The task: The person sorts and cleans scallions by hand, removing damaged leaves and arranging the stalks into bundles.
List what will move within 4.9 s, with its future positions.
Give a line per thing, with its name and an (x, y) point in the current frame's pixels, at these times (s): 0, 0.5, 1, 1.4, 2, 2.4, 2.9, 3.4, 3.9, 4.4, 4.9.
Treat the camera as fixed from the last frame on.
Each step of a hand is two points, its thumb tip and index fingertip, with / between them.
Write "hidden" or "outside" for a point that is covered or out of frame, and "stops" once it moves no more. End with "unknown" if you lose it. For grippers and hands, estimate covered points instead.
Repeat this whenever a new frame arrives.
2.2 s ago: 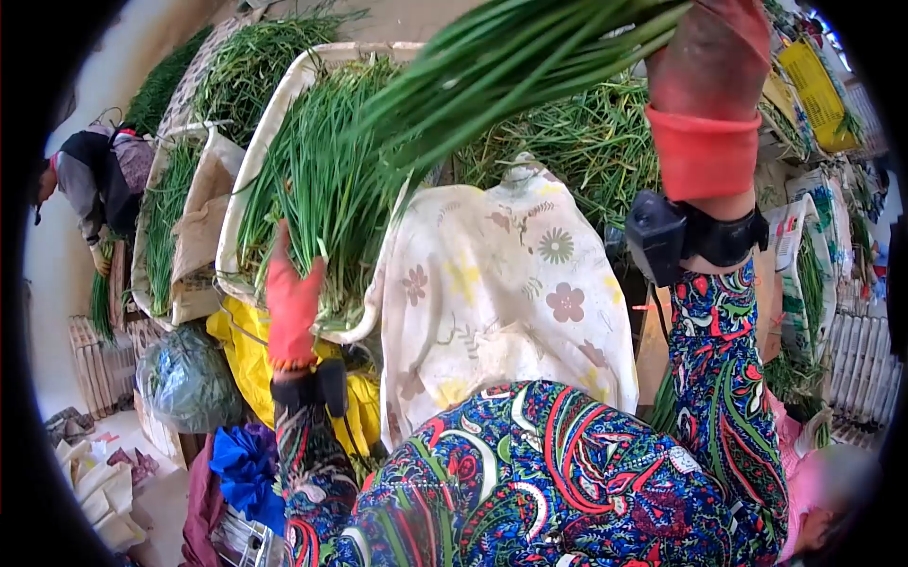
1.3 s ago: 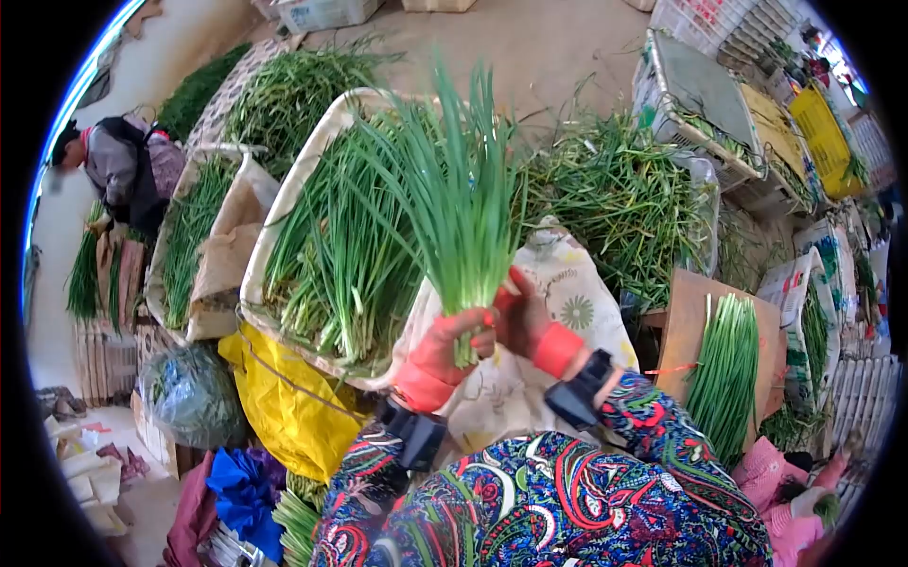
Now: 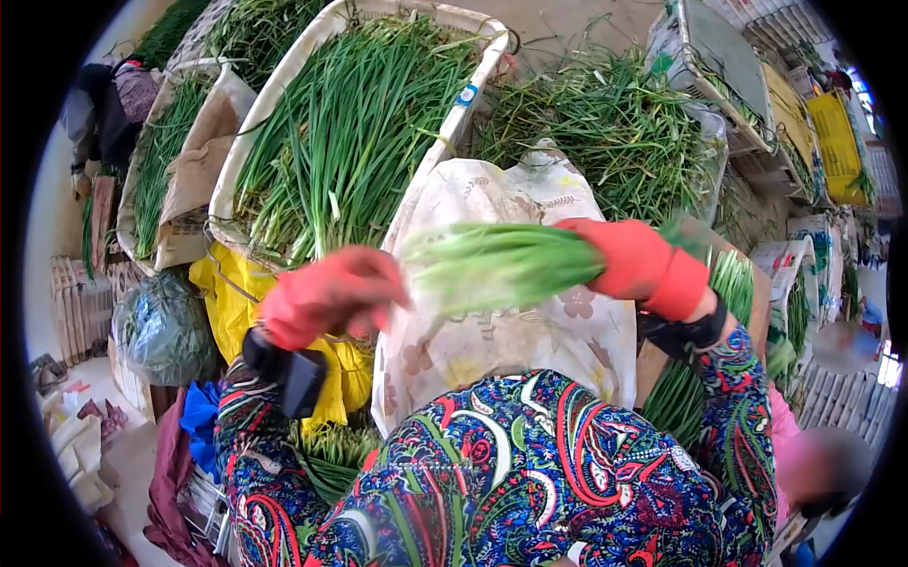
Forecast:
bunch of scallions: (532, 264) (548, 284) (565, 308) (591, 364) (691, 367) (817, 472) (739, 357) (731, 368) (730, 358) (723, 344) (726, 354)
left hand: (393, 300)/(401, 292) (512, 222)/(522, 181) (529, 265)/(530, 252) (556, 305)/(562, 294) (636, 242)/(662, 221) (670, 238)/(687, 222) (684, 289)/(720, 309) (711, 328)/(754, 336) (715, 322)/(751, 332) (726, 337)/(757, 340) (712, 316)/(750, 299)
right hand: (577, 277)/(552, 229) (562, 333)/(530, 321) (565, 349)/(559, 338) (616, 398)/(608, 376) (701, 415)/(663, 399) (796, 494)/(792, 463) (729, 364)/(744, 360) (712, 378)/(746, 365) (760, 321)/(763, 317) (739, 329)/(743, 314) (787, 294)/(787, 281)

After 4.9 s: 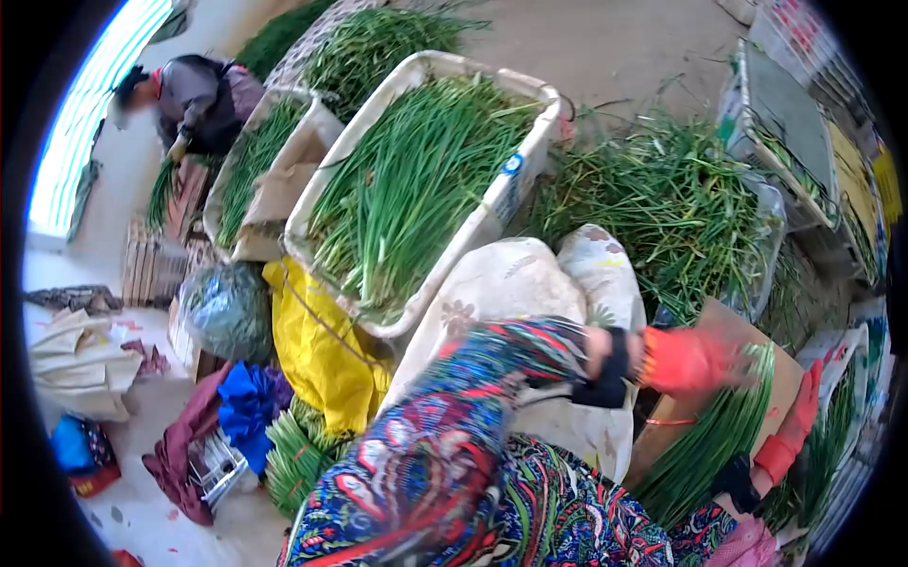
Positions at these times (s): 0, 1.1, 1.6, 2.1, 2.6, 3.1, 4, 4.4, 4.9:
bunch of scallions: hidden (375, 199) (443, 168) (649, 165) (464, 388) (515, 356) (527, 307) (528, 303) (525, 312)
left hand: (710, 392)/(751, 377) (376, 273)/(369, 268) (401, 292)/(392, 256) (367, 180)/(363, 141) (522, 353)/(539, 318) (526, 341)/(545, 343) (494, 296)/(538, 330) (489, 298)/(535, 327) (519, 289)/(548, 317)
right hand: (806, 376)/(810, 362) (363, 251)/(358, 262) (475, 217)/(465, 232) (671, 262)/(657, 256) (595, 415)/(591, 405) (538, 329)/(524, 289) (642, 204)/(622, 215) (760, 171)/(753, 157) (610, 193)/(576, 195)

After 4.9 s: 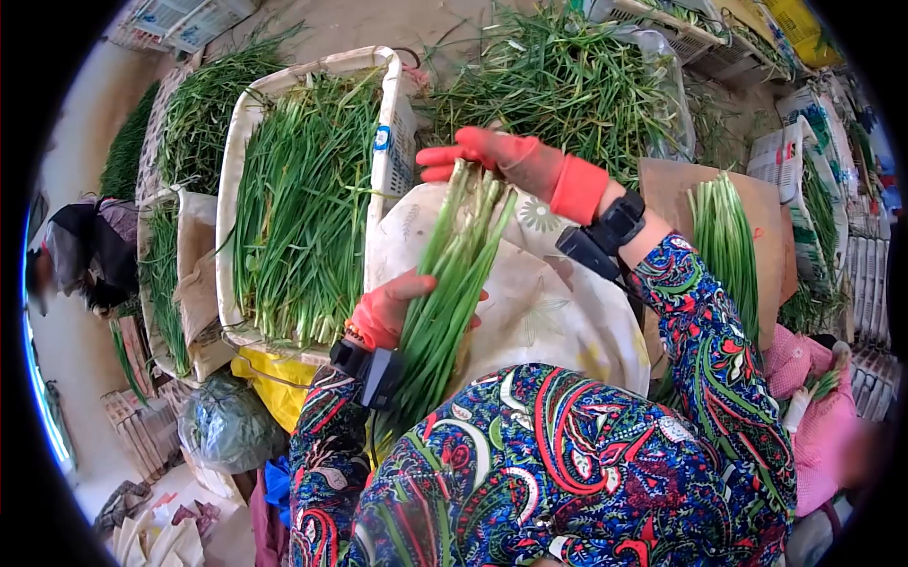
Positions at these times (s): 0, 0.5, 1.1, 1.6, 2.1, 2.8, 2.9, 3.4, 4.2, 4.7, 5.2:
bunch of scallions: (447, 291) (447, 284) (400, 276) (372, 277) (380, 276) (394, 279) (396, 280) (414, 276) (400, 289) stops
left hand: (425, 276)/(474, 280) (439, 226)/(469, 231) (402, 323)/(419, 285) (368, 312)/(383, 277) (374, 331)/(406, 288) (383, 339)/(413, 298) (383, 343)/(419, 301) (409, 356)/(420, 305) (380, 369)/(423, 318) (382, 381)/(424, 337) (385, 376)/(429, 329)
right hand: (463, 128)/(430, 149) (453, 140)/(438, 148) (432, 190)/(424, 182) (440, 248)/(436, 253) (429, 269)/(437, 283) (420, 272)/(441, 272) (420, 276)/(440, 284) (492, 181)/(502, 176) (425, 262)/(415, 239) (508, 146)/(507, 141) (443, 249)/(435, 247)

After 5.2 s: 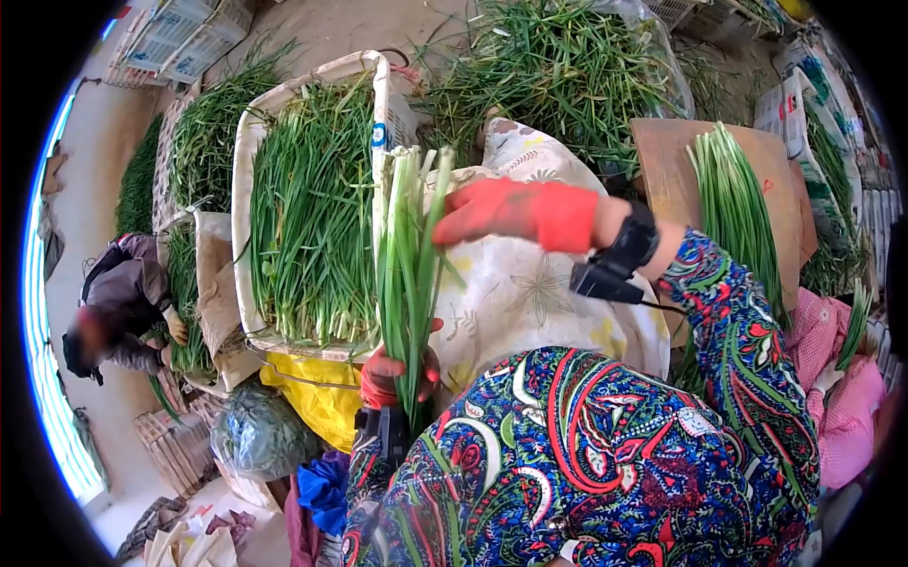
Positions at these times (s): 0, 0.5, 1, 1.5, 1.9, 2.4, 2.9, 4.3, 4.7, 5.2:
bunch of scallions: (409, 283) (404, 286) (414, 285) (396, 288) (421, 286) (441, 284) (449, 286) (414, 288) (434, 289) (444, 295)
left hand: (392, 371)/(437, 321) (399, 372)/(434, 319) (407, 357)/(427, 320) (401, 357)/(415, 319) (398, 336)/(420, 316) (430, 353)/(436, 324) (455, 360)/(451, 316) (410, 352)/(427, 311) (414, 336)/(422, 309) (415, 336)/(427, 319)
right hand: (433, 234)/(431, 234) (540, 40)/(549, 37) (451, 204)/(467, 216) (556, 7)/outside (439, 205)/(441, 184) (441, 229)/(450, 201) (454, 180)/(453, 196) (508, 51)/(507, 50) (435, 179)/(414, 166) (415, 239)/(422, 225)

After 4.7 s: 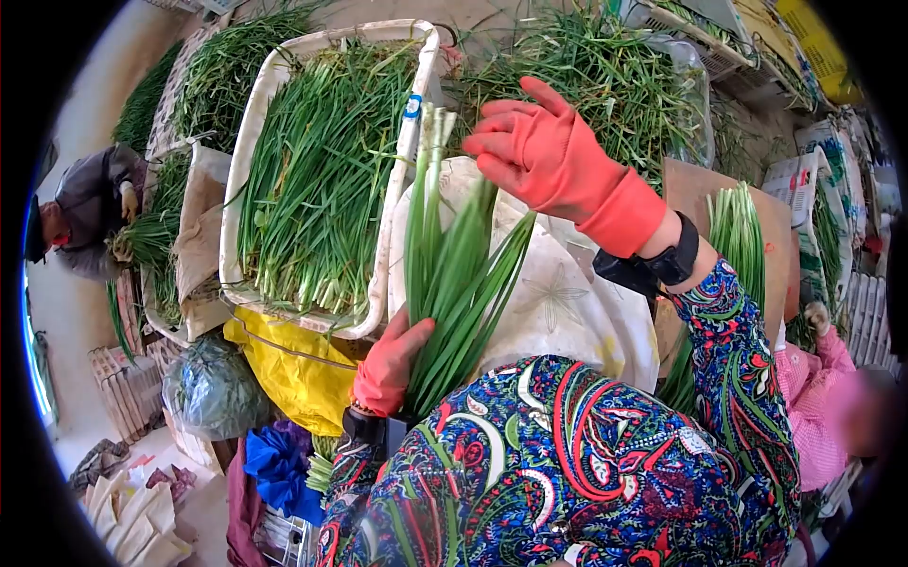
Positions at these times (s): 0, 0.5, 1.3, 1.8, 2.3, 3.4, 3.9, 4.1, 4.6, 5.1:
bunch of scallions: (454, 276) (463, 284) (478, 277) (479, 277) (487, 288) (490, 292) (480, 284) (476, 286) (483, 289) (486, 286)
left hand: (426, 321)/(434, 294) (426, 322)/(437, 305) (435, 324)/(448, 308) (449, 332)/(455, 308) (457, 334)/(467, 307) (457, 328)/(468, 307) (450, 332)/(458, 308) (456, 345)/(461, 305) (468, 353)/(465, 307) (471, 358)/(468, 309)
right hand: (492, 164)/(474, 145) (454, 220)/(459, 207) (510, 147)/(476, 114) (599, 26)/(598, 17) (529, 162)/(525, 163) (490, 206)/(474, 209) (597, 25)/(589, 14) (525, 212)/(514, 186) (512, 215)/(506, 214) (510, 168)/(508, 157)

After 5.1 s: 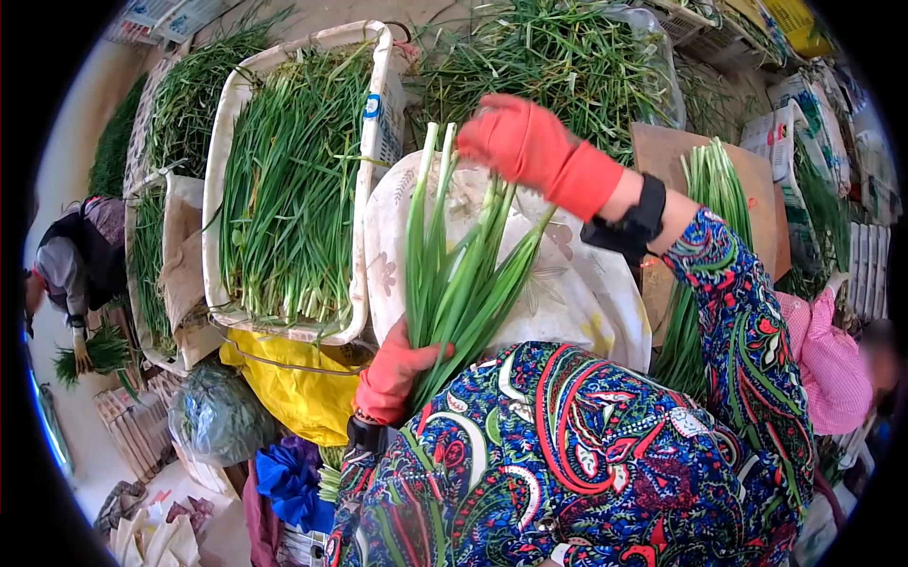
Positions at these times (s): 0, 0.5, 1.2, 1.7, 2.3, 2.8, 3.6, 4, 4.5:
bunch of scallions: (457, 276) (440, 270) (456, 272) (432, 268) (435, 262) (440, 255) (500, 9) (562, 16) (441, 133)
left hand: (450, 351)/(442, 302) (424, 342)/(424, 305) (443, 348)/(435, 304) (393, 325)/(422, 317) (413, 344)/(435, 303) (417, 337)/(436, 301) (405, 146)/(336, 25) (458, 215)/(454, 179) (438, 200)/(500, 182)
right hand: (465, 153)/(462, 143) (525, 115)/(500, 87) (487, 182)/(483, 191) (541, 123)/(510, 131) (438, 93)/(434, 107) (490, 146)/(462, 156) unknown

